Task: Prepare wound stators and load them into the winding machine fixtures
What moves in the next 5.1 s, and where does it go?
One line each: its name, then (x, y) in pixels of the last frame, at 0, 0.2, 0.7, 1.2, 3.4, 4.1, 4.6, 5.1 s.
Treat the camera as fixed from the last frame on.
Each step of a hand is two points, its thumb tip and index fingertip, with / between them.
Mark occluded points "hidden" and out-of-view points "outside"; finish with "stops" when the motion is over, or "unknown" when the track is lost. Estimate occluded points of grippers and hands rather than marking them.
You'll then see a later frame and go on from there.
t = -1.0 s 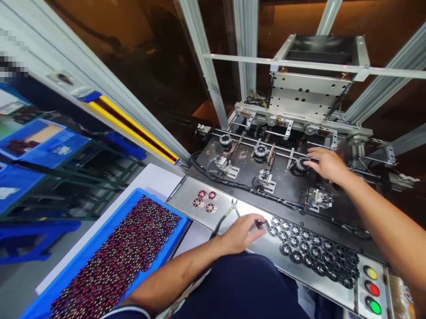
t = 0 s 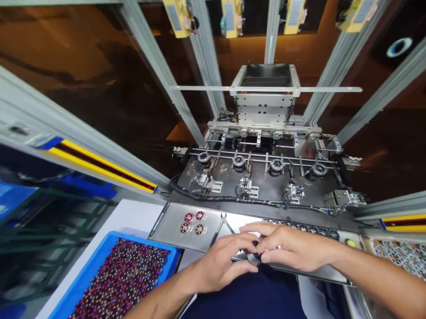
black unwound stator core: (254, 256) (264, 239) (318, 169) stops
left hand: (255, 274)/(256, 257) (251, 261)/(249, 234) (217, 232)/(210, 217) (220, 232)/(216, 218) (181, 220)/(172, 215) (183, 218)/(176, 214) (181, 218)/(174, 214) (184, 221)/(175, 216)
right hand: (260, 266)/(257, 278) (273, 238)/(270, 248) (317, 169)/(315, 165) (317, 169)/(315, 165) unknown

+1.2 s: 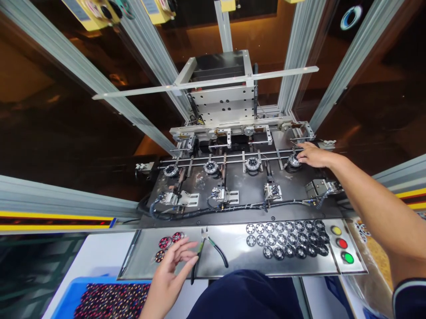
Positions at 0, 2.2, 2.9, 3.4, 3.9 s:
left hand: (193, 257)/(188, 239) (153, 247)/(143, 243) (157, 244)/(147, 240) (154, 244)/(145, 241) (157, 247)/(148, 243)

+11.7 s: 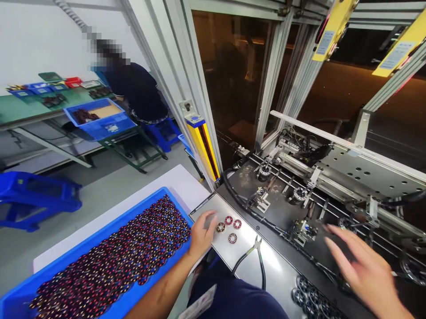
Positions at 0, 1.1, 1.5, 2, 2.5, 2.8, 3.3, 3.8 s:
left hand: (215, 217)/(215, 212) (262, 182)/(267, 171) (259, 183)/(267, 173) (263, 180)/(265, 170) (299, 211)/(303, 196) (297, 212)/(304, 198) (293, 212)/(304, 199) (300, 215)/(307, 200)
right hand: (312, 229)/(307, 215) (268, 167)/(270, 169) (272, 172)/(275, 171) (301, 204)/(299, 203) (301, 195)/(304, 195) (304, 190)/(305, 192) (322, 206)/(325, 205) (350, 242)/(347, 235)

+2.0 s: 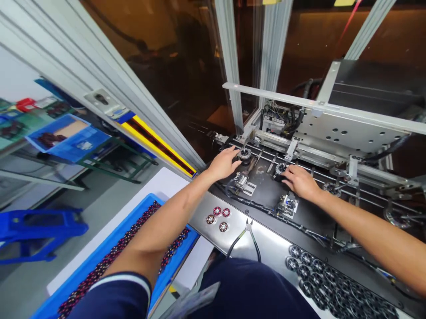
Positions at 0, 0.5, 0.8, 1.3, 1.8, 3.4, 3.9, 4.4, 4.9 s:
left hand: (240, 163)/(241, 152) (281, 186)/(283, 170) (281, 187)/(287, 172) (277, 189)/(287, 173) (283, 189)/(288, 174) (378, 229)/(396, 224) (376, 236)/(405, 230) (373, 236)/(404, 229) (371, 236)/(405, 229)
right hand: (283, 179)/(282, 178) (286, 169)/(289, 168) (287, 164)/(290, 165) (301, 176)/(305, 175) (335, 205)/(332, 198) (414, 224)/(418, 226) (399, 216)/(402, 217) (415, 219)/(413, 220) (409, 220)/(406, 224)

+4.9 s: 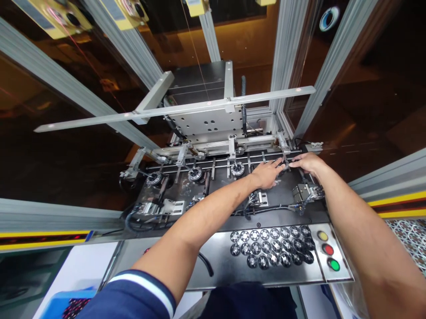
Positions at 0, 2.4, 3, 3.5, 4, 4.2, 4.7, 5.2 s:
copper-wound stator with loose leads: hidden hidden (142, 268) (122, 302) outside outside outside outside
right hand: (288, 159)/(291, 162) (325, 282)/(326, 276) unknown

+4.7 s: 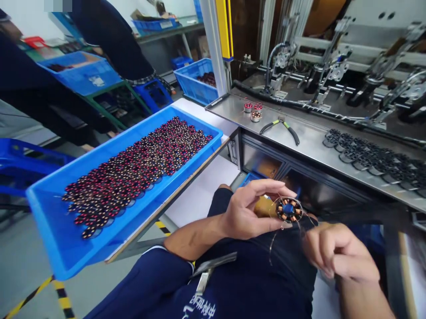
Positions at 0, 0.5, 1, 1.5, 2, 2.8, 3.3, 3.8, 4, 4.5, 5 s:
copper-wound stator with loose leads: (288, 210) (295, 203) (297, 213) (300, 220) (292, 208) (296, 219) (297, 216) (296, 214) (297, 216) (300, 218) (304, 215)
left hand: (294, 233)/(288, 185) (299, 227)/(294, 174) (299, 239)/(295, 181) (298, 239)/(300, 189) (304, 238)/(303, 200) (307, 235)/(311, 210) (308, 238)/(310, 209) (306, 234)/(308, 204) (306, 236)/(311, 205) (309, 240)/(318, 212) (311, 234)/(321, 205)
right hand: (317, 252)/(316, 266) (287, 249)/(285, 249) (303, 228)/(304, 250) (311, 230)/(318, 236) (307, 225)/(308, 233) (307, 223)/(313, 218) (318, 216)/(316, 223) (311, 222)/(312, 224) (315, 226)/(315, 230) (313, 231)/(319, 227) (311, 235)/(317, 234)

